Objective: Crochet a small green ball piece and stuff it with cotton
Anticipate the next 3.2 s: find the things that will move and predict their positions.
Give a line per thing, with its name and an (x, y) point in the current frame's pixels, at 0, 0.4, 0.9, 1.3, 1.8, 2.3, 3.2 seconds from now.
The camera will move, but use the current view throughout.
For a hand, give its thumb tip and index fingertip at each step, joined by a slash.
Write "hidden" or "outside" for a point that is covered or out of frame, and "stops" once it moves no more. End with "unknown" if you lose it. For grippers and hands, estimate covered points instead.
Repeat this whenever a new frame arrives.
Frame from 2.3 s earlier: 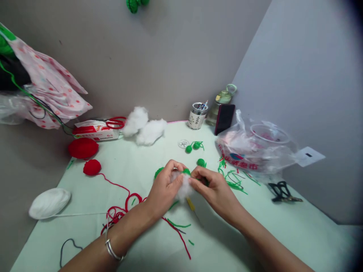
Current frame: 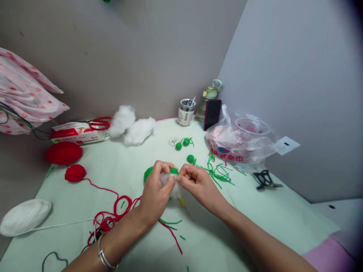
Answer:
left hand: (175, 177)/(168, 175) (179, 174)/(171, 176) (183, 175)/(175, 173) (175, 175)/(167, 175) (179, 175)/(170, 176) (177, 168)/(174, 176) (181, 175)/(171, 173)
right hand: (178, 178)/(186, 185) (181, 177)/(187, 184) (184, 175)/(193, 181) (179, 188)/(183, 191) (182, 184)/(186, 188) (183, 174)/(191, 180) (182, 180)/(187, 187)

